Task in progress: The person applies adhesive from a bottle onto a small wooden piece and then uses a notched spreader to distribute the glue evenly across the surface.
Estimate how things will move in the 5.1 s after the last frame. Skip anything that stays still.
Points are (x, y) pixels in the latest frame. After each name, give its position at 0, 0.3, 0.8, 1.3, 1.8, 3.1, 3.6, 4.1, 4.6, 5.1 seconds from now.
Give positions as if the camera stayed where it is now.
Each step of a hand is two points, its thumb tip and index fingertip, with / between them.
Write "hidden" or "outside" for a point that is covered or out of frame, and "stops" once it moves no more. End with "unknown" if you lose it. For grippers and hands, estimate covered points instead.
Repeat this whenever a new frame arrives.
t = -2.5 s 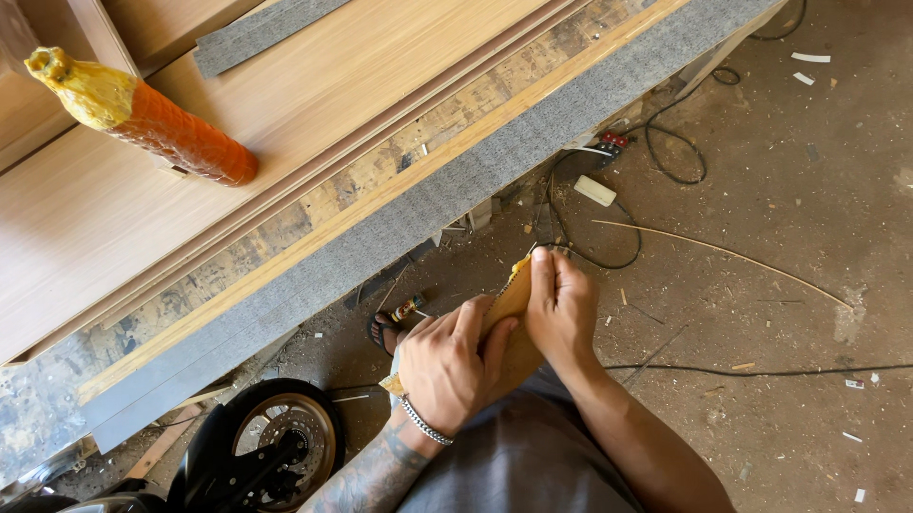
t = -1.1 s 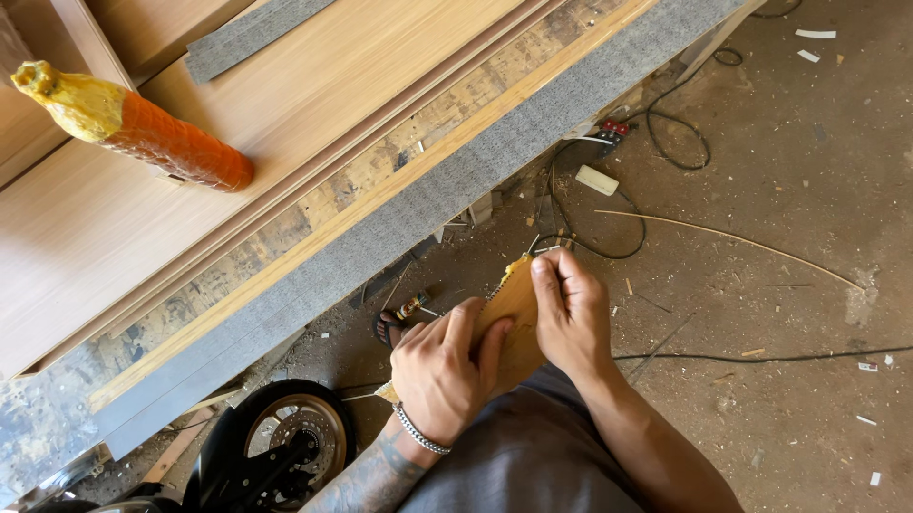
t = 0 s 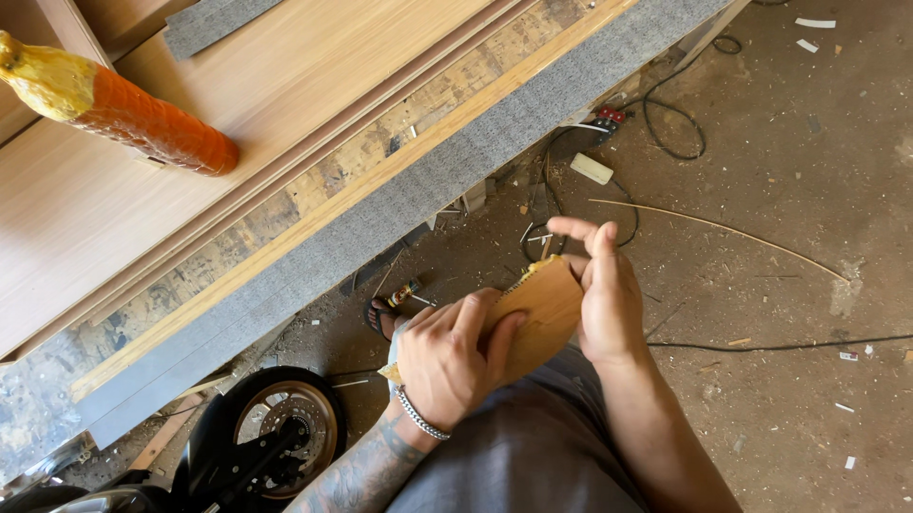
wood-grain notched glue spreader: (514, 331) (514, 330) (523, 327) (528, 324) (417, 295) (505, 321) (516, 311) (549, 310) (555, 376) (463, 380)
left hand: (521, 313)/(497, 306) (522, 314)/(496, 304) (538, 324)/(517, 306) (540, 335)/(524, 314) (407, 261)/(446, 257) (505, 277)/(498, 278) (513, 256)/(505, 261) (551, 241)/(543, 254) (597, 320)/(586, 324) (516, 321)/(504, 324)
right hand: (604, 228)/(557, 233) (552, 254)/(544, 267) (573, 236)/(572, 262) (608, 232)/(596, 247) (571, 259)/(541, 219) (542, 243)/(529, 295) (528, 243)/(521, 260) (587, 258)/(577, 245) (645, 316)/(608, 348) (560, 319)/(518, 346)

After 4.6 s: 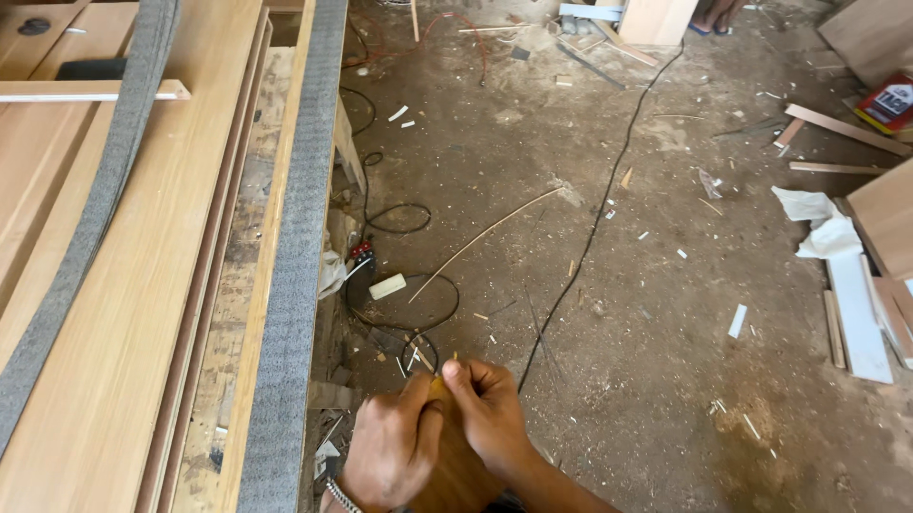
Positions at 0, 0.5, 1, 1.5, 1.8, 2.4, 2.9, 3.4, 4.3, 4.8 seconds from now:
wood-grain notched glue spreader: (451, 459) outside outside outside outside outside outside outside outside outside
left hand: (430, 399)/(429, 408) (392, 463)/(389, 476) outside outside outside outside outside (304, 494)/(298, 504) outside outside
right hand: (446, 364)/(455, 403) (406, 431)/(410, 476) outside outside outside (462, 455)/(447, 505) outside outside outside/(378, 480) (394, 494)/(387, 501)

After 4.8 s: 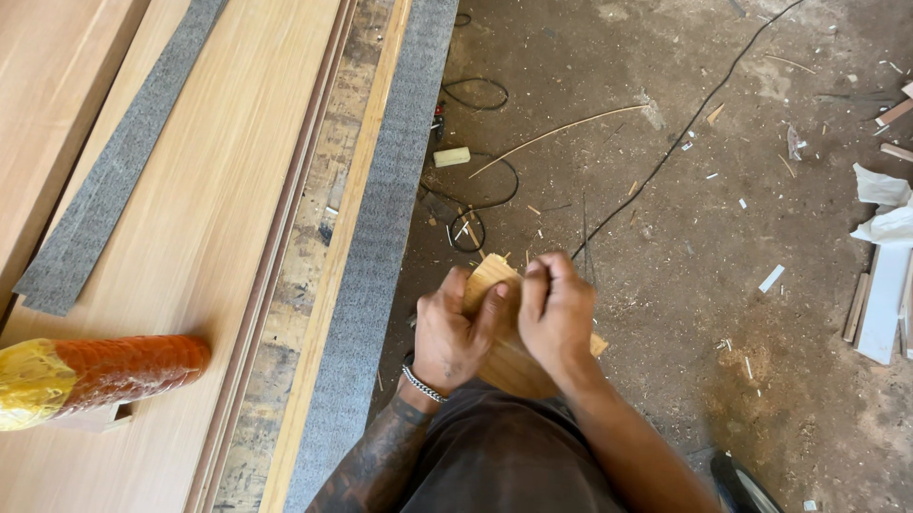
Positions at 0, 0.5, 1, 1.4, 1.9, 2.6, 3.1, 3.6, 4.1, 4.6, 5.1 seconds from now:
wood-grain notched glue spreader: (514, 342) (518, 357) (531, 366) (498, 342) (504, 337) (490, 375) (483, 381) (481, 376) (472, 382) (346, 387) (437, 368)
left hand: (495, 290)/(479, 293) (493, 309)/(476, 310) (488, 317)/(464, 338) (442, 304)/(433, 325) (431, 307)/(427, 321) (446, 329)/(445, 346) (432, 328)/(433, 351) (416, 327)/(421, 352) (417, 329)/(422, 353) (405, 320)/(412, 335) (361, 313)/(417, 302)
right hand: (542, 267)/(532, 273) (516, 294)/(515, 253) (601, 277)/(630, 271) (601, 265)/(604, 257) (620, 243)/(625, 232) (479, 328)/(464, 325) (480, 317)/(473, 321) (519, 276)/(509, 296) (457, 335)/(451, 338) (490, 317)/(493, 264) (459, 335)/(455, 323)

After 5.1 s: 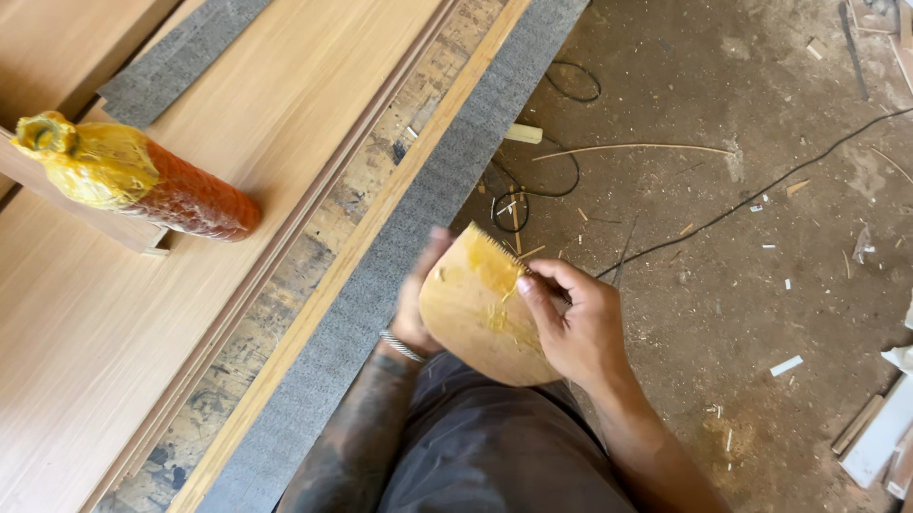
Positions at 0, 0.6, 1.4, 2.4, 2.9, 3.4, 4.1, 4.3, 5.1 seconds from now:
wood-grain notched glue spreader: (485, 311) (491, 315) (502, 303) (490, 288) (487, 282) (499, 289) (506, 305) (488, 303) (503, 319)
left hand: (429, 231)/(483, 242) (477, 252)/(484, 249) (498, 236)/(505, 237) (478, 228)/(485, 230) (474, 219)/(481, 221) (481, 237)/(486, 234) (487, 255)/(494, 250) (477, 236)/(484, 233) (500, 256)/(511, 248)
right hand: (522, 285)/(520, 273) (517, 295)/(520, 305) (500, 304)/(514, 287) (470, 279)/(494, 267) (491, 262)/(499, 267) (502, 252)/(507, 276) (525, 251)/(519, 283) (511, 279)/(501, 263) (514, 277)/(519, 268)

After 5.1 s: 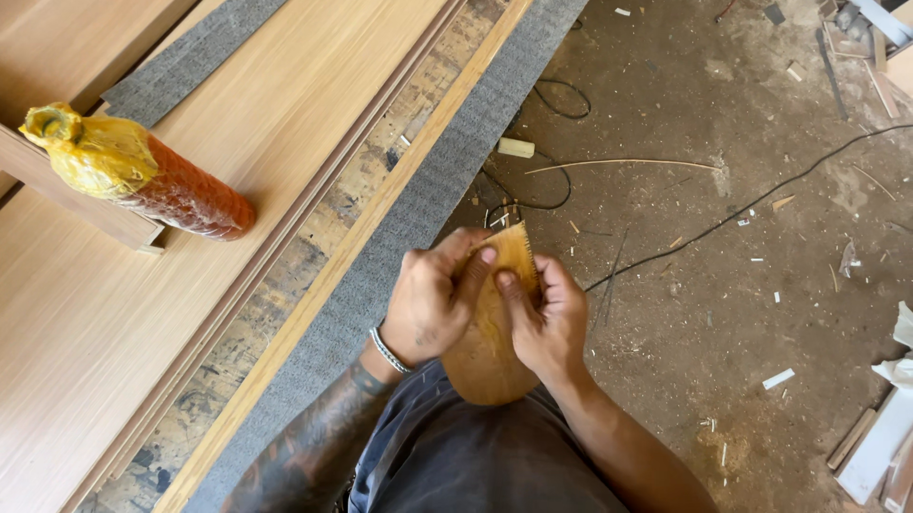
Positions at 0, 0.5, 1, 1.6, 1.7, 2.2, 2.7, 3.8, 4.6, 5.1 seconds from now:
wood-grain notched glue spreader: (491, 316) (491, 322) (482, 316) (487, 324) (483, 325) (485, 330) (491, 331) (515, 342) stops
left hand: (488, 254)/(498, 247) (486, 257)/(493, 251) (459, 253)/(463, 253) (500, 307)/(475, 245) (502, 306)/(473, 245) (514, 284)/(461, 267) (513, 278)/(475, 267) (555, 277)/(523, 266) (566, 289)/(555, 279) (558, 274)/(547, 285)
right hand: (502, 278)/(507, 269) (504, 283)/(503, 271) (544, 267)/(502, 261) (522, 273)/(515, 317) (528, 276)/(520, 309) (525, 311)/(516, 309) (560, 315)/(536, 302) (562, 303)/(559, 319) (599, 275)/(566, 309) (585, 268)/(557, 305)

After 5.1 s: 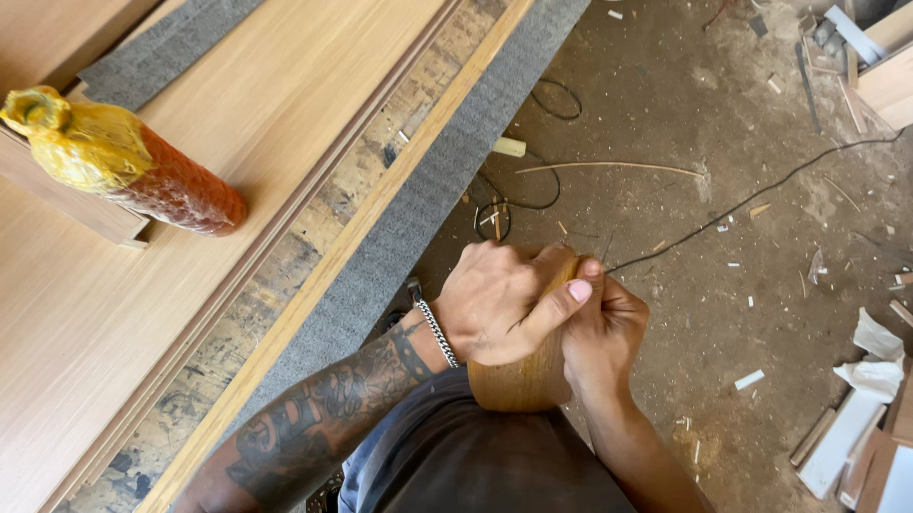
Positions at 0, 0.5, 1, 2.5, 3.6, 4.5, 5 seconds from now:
wood-grain notched glue spreader: (525, 345) (518, 337) (513, 331) (490, 318) (496, 335) (496, 321) (478, 320)
left hand: (582, 279)/(562, 287) (555, 252)/(538, 297) (537, 243)/(526, 283) (497, 233)/(483, 277) (524, 294)/(505, 265) (497, 258)/(493, 239) (482, 267)/(459, 241)
right hand: (593, 269)/(562, 305) (555, 281)/(552, 287) (540, 291)/(545, 270) (506, 256)/(508, 262) (529, 232)/(507, 275) (525, 243)/(509, 270) (511, 278)/(502, 253)

